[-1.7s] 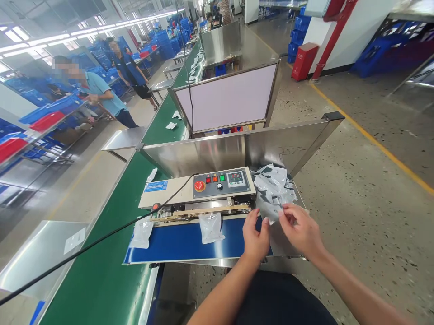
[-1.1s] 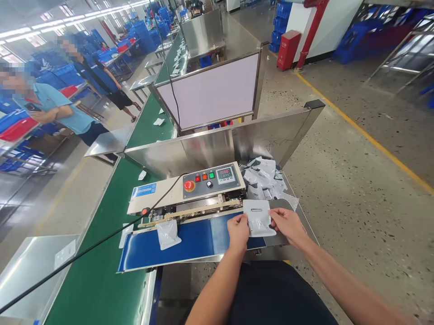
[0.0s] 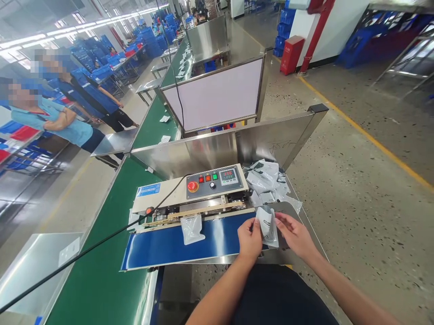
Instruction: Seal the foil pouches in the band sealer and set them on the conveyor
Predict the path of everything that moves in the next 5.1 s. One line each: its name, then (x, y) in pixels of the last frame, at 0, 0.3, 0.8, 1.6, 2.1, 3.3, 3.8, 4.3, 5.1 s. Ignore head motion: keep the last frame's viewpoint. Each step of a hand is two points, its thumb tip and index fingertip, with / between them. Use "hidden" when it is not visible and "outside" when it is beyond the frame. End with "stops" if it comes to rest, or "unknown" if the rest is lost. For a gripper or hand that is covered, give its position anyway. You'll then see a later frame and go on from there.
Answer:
silver foil pouch: (267, 226) (255, 218) (219, 221) (171, 232) (171, 232) hidden hidden hidden hidden
silver foil pouch: hidden hidden (260, 186) (251, 217) (214, 225) (214, 225) hidden hidden hidden
silver foil pouch: hidden hidden hidden hidden (269, 175) (110, 263) stops
silver foil pouch: hidden hidden hidden hidden hidden outside (112, 269) (154, 269) (258, 218)
left hand: (258, 218)/(264, 223) (244, 209)/(248, 217) (225, 222)/(227, 222) (240, 209)/(244, 215) (242, 219)/(244, 218) (183, 238)/(187, 240) (119, 272)/(116, 276) (148, 263)/(147, 272) (246, 209)/(248, 220)
right hand: (275, 218)/(272, 218) (264, 208)/(264, 215) (260, 182)/(259, 184) (256, 205)/(261, 217) (269, 185)/(273, 190) unknown

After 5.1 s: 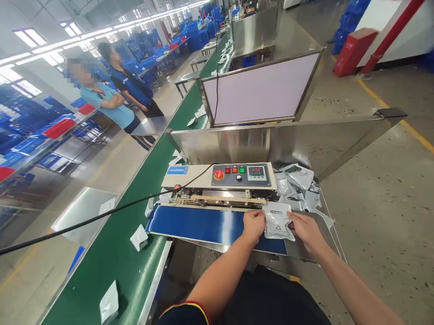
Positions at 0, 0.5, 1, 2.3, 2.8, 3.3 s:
silver foil pouch: (278, 220) (248, 220) (248, 220) hidden hidden hidden
silver foil pouch: (139, 237) (139, 237) (138, 231) (266, 220) (244, 218) (244, 218)
silver foil pouch: hidden hidden hidden (129, 257) (128, 251) (133, 246)
left hand: (268, 208)/(267, 219) (144, 249)/(140, 247) (128, 232)/(132, 234) (255, 211)/(257, 221) (142, 265)/(132, 261) (137, 245)/(139, 251)

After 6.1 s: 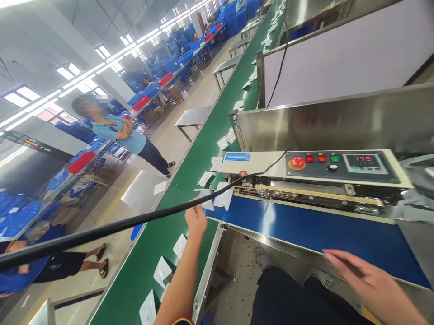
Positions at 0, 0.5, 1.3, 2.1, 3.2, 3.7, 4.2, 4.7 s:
silver foil pouch: (205, 199) (391, 244) (347, 224) (347, 224) hidden hidden hidden hidden
silver foil pouch: hidden hidden (196, 226) (197, 219) (381, 228) (254, 196) stops
silver foil pouch: hidden hidden hidden hidden (189, 222) (188, 216) (199, 202) (416, 245)
left hand: (198, 201)/(200, 203) (374, 226)/(373, 226) (303, 204)/(301, 207) (193, 220)/(196, 226) (348, 210)/(348, 218) (193, 222)/(187, 220) (190, 204)/(191, 210) (361, 225)/(363, 236)
right hand: (328, 255)/(326, 254) (418, 241)/(397, 243) (386, 220)/(384, 228) (321, 252)/(319, 251) unknown

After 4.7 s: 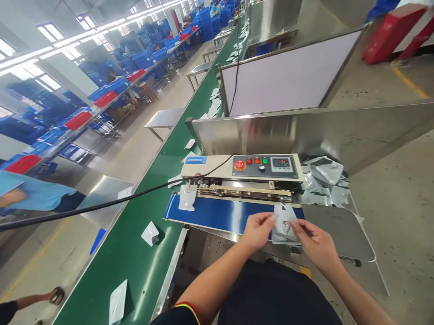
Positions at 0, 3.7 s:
left hand: (274, 213)/(279, 221) (151, 234)/(155, 237)
right hand: (289, 223)/(287, 227) (248, 237)/(253, 237)

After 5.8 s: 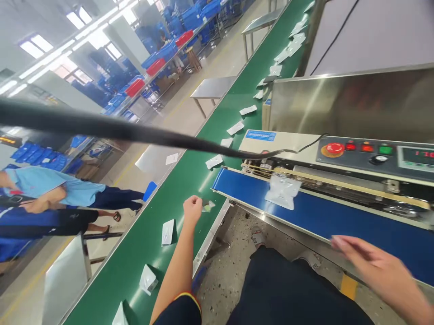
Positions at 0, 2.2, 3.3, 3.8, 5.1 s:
silver foil pouch: (207, 206) (270, 185) hidden hidden hidden
silver foil pouch: hidden (207, 201) outside (363, 200) (256, 168)
silver foil pouch: hidden hidden hidden outside (353, 212)
left hand: (200, 201)/(201, 205) (199, 201)/(201, 206) (422, 213)/(408, 224) (386, 205)/(376, 203) (363, 203)/(354, 202)
right hand: (324, 236)/(320, 238) (326, 236)/(326, 236) outside outside outside

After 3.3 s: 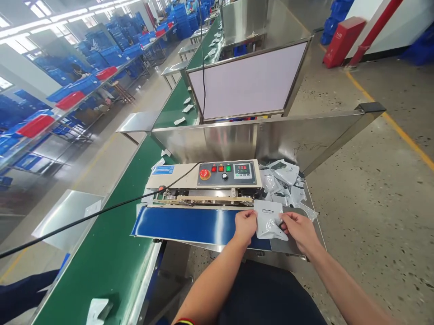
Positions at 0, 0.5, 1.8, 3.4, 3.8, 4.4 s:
silver foil pouch: (269, 219) (228, 213) (154, 213) hidden hidden hidden
silver foil pouch: hidden (289, 176) (239, 217) (141, 212) hidden hidden
silver foil pouch: hidden hidden (273, 199) (252, 216) (232, 217) (232, 217)
silver foil pouch: hidden hidden hidden (102, 295) (102, 295) (124, 219)
left hand: (259, 208)/(259, 217) (236, 213)/(237, 211) (228, 215)/(230, 214) (234, 210)/(238, 217) (140, 248)/(139, 245) (115, 225)/(121, 221)
right hand: (277, 213)/(279, 220) (288, 173)/(288, 174) (272, 197)/(271, 194) (263, 208)/(266, 213) unknown

